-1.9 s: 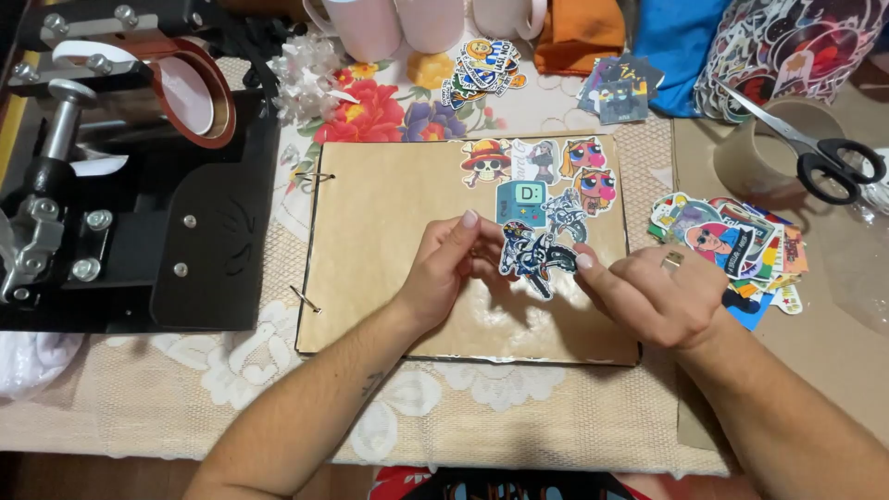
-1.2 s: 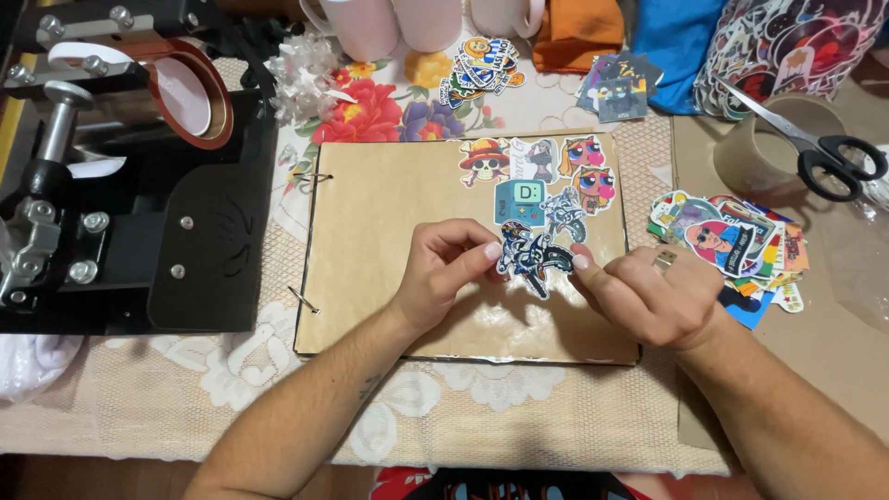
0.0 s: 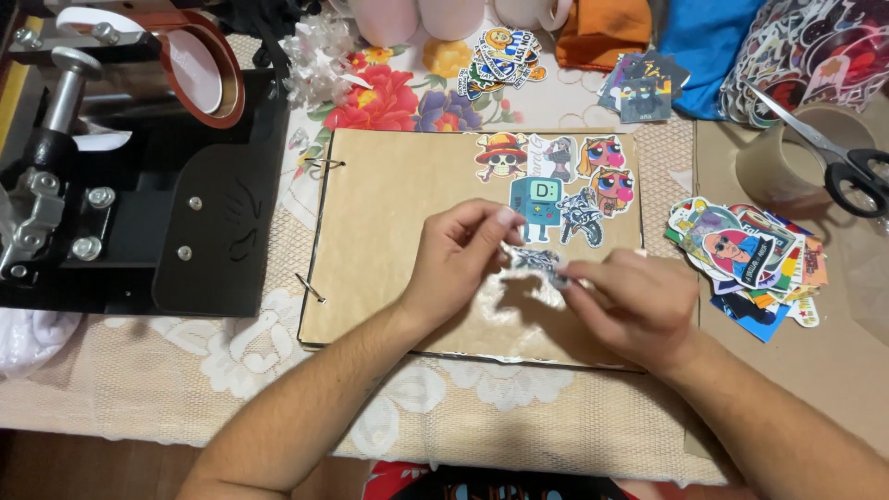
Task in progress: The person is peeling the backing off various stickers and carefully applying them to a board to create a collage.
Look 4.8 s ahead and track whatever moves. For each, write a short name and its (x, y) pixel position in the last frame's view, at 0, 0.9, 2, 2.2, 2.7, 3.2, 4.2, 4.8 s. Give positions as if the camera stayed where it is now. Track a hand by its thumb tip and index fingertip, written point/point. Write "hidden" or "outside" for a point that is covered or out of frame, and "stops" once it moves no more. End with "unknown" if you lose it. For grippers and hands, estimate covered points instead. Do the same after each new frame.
large motorcycle sticker: (538, 265) (543, 255) (550, 259) (549, 257) (548, 248) (549, 253) (542, 270) (538, 279)
left hand: (510, 215)/(522, 225) (539, 263)/(534, 257) (538, 255)/(532, 258) (524, 247)/(533, 258) (532, 261)/(539, 273) (542, 270)/(552, 262) (533, 264)/(539, 279) (533, 265)/(537, 281)
right hand: (560, 281)/(562, 269) (551, 264)/(552, 270) (565, 263)/(571, 274) (567, 257)/(572, 266) (546, 264)/(554, 260) (552, 265)/(555, 264) (562, 270)/(550, 268) (562, 276)/(551, 267)

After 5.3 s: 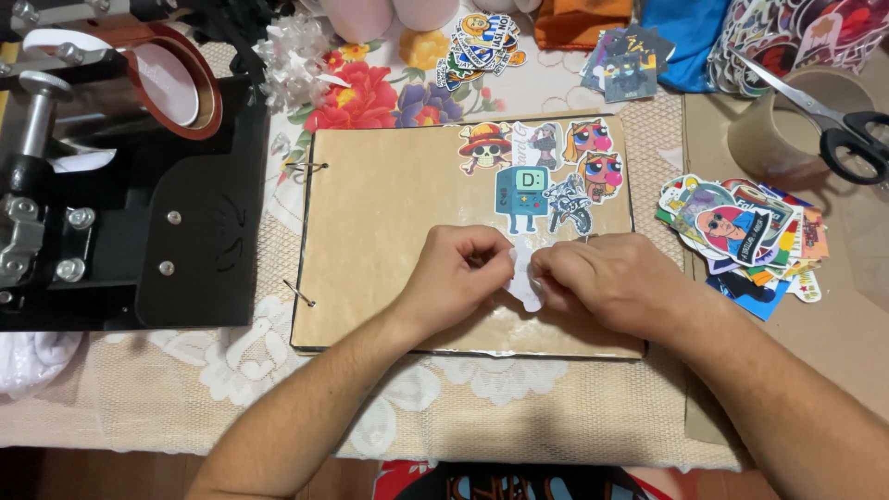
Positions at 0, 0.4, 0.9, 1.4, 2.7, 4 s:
large motorcycle sticker: (522, 274) (522, 276) (522, 278) (522, 281) (523, 270) (516, 252)
left hand: (510, 254)/(518, 271) (511, 257)/(521, 274) (514, 263)/(522, 280) (512, 267)/(516, 283) (503, 256)/(512, 271) (491, 236)/(498, 247)
right hand: (539, 280)/(538, 263) (547, 267)/(536, 262) (548, 271)/(536, 270) (534, 285)/(545, 272) (551, 274)/(539, 265) (561, 250)/(552, 237)

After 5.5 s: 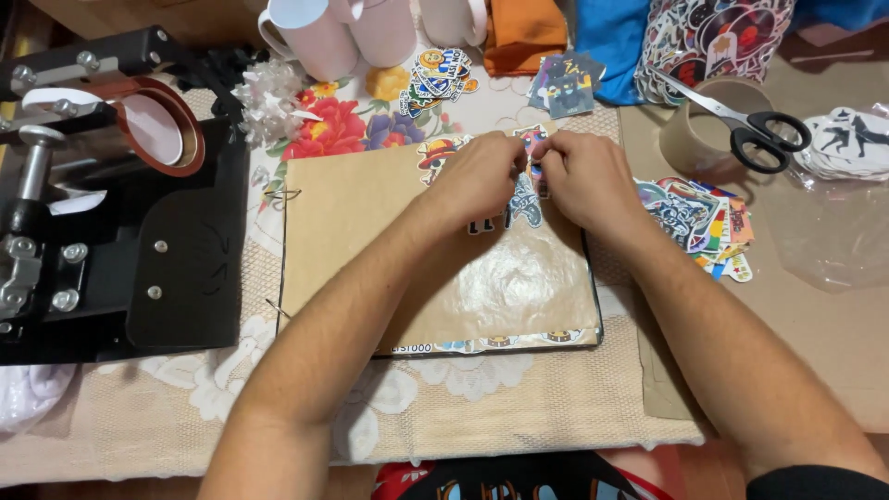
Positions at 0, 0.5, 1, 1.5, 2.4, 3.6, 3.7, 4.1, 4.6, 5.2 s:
small motorcycle sticker: (524, 203) (524, 203) (524, 203) (523, 201) (519, 213) (500, 217) (488, 214) (512, 229) stops
left hand: (510, 173)/(519, 171) (517, 178)/(523, 177) (500, 187)/(511, 188) (503, 185)/(511, 189) (505, 196)/(505, 201) (487, 210)/(487, 201) (476, 209)/(480, 200) (474, 217)/(485, 197) (509, 243)/(506, 238) (500, 230)/(522, 210)
right hand: (550, 151)/(535, 161) (541, 182)/(529, 166) (541, 182)/(527, 169) (541, 180)/(528, 167) (542, 179)/(532, 164) (537, 195)/(529, 229) (543, 198)/(529, 239) (526, 221)/(523, 236) (519, 234)/(529, 255) (526, 229)/(537, 253)

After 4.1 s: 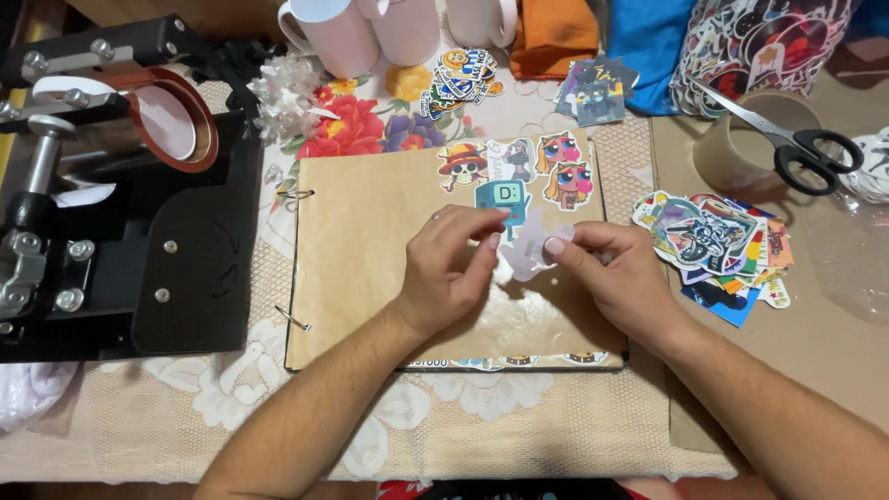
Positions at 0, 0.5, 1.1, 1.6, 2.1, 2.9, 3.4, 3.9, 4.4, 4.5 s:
small motorcycle sticker: (533, 247) (526, 252) (531, 251) (532, 246) (691, 239) (676, 243) stops
left hand: (495, 235)/(508, 214) (529, 260)/(525, 254) (521, 248)/(544, 227) (514, 246)/(517, 232) (502, 233)/(507, 203) (469, 222)/(446, 160) (520, 262)/(460, 156) (520, 260)/(465, 161) stops
right hand: (548, 239)/(543, 254) (540, 252)/(549, 274) (547, 247)/(557, 272) (550, 246)/(558, 261) (738, 264)/(738, 254) (496, 193)/(486, 192) (534, 173)/(518, 180) (529, 149)/(509, 157) (544, 168)/(515, 169) (521, 161)/(504, 167)

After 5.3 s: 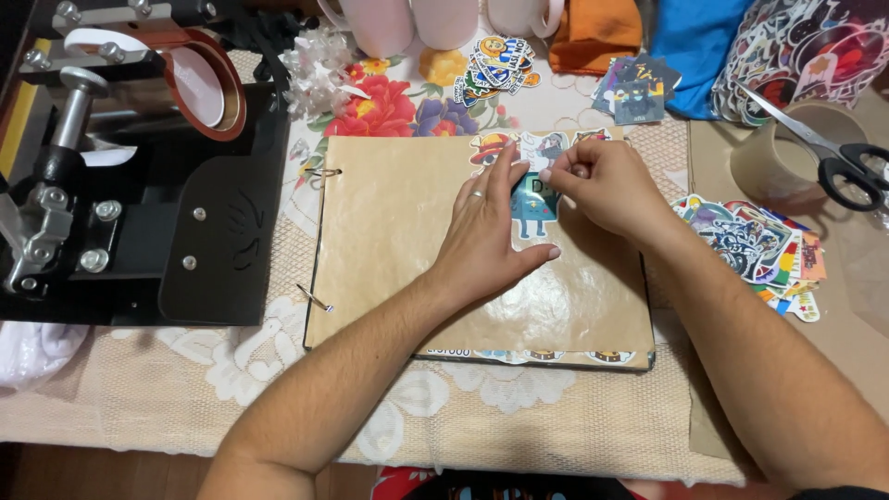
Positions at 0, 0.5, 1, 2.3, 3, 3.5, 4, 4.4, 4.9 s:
teal BMO robot sticker: (533, 200) (531, 199) (537, 174) (493, 227) (497, 225) (510, 223) (509, 228) (601, 148) (699, 218)
left hand: (554, 253)/(511, 145) (553, 254)/(499, 138) (541, 248)/(493, 133) (504, 238)/(483, 196) (507, 241)/(487, 196) (490, 234)/(484, 172) (488, 229)/(476, 167) (473, 212)/(465, 168) (498, 225)/(479, 170)
right hand: (550, 176)/(551, 179) (546, 189)/(544, 191) (560, 167)/(564, 162) (512, 231)/(514, 246) (515, 227)/(522, 249) (530, 222)/(543, 248) (525, 226)/(542, 252) (612, 167)/(620, 171) (661, 258)/(669, 228)

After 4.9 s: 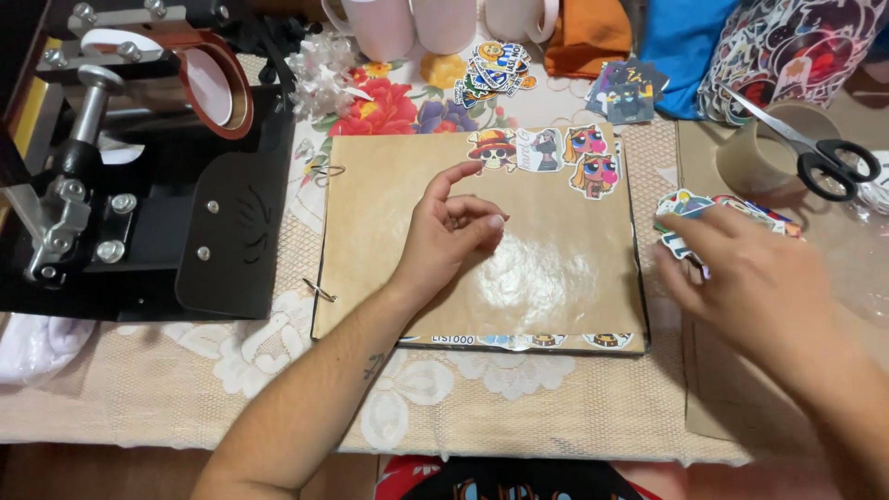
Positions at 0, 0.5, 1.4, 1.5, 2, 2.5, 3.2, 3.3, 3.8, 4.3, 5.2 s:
teal BMO robot sticker: (692, 212) (712, 234) stops
gray and white figure sticker: (539, 150) (539, 150) hidden hidden hidden (544, 108) (498, 184) (499, 185) (500, 197) (498, 216) (501, 224)
left hand: (501, 219)/(482, 167) (513, 239)/(452, 160) (543, 167)/(545, 162) (544, 173)/(542, 162) (550, 154)/(547, 148) (529, 117)/(526, 116) (494, 199)/(491, 197) (494, 203)/(495, 200) (508, 216)/(504, 210) (508, 222)/(489, 181) (512, 237)/(489, 171)
right hand: (657, 249)/(664, 221) (505, 225)/(516, 255) (525, 222)/(527, 231) (525, 225)/(527, 234) (524, 229)/(522, 234) (529, 227)/(516, 214) (541, 202)/(516, 204) (540, 204)/(517, 212) (518, 212)/(517, 213) (517, 226)/(526, 241) (522, 233)/(539, 247)

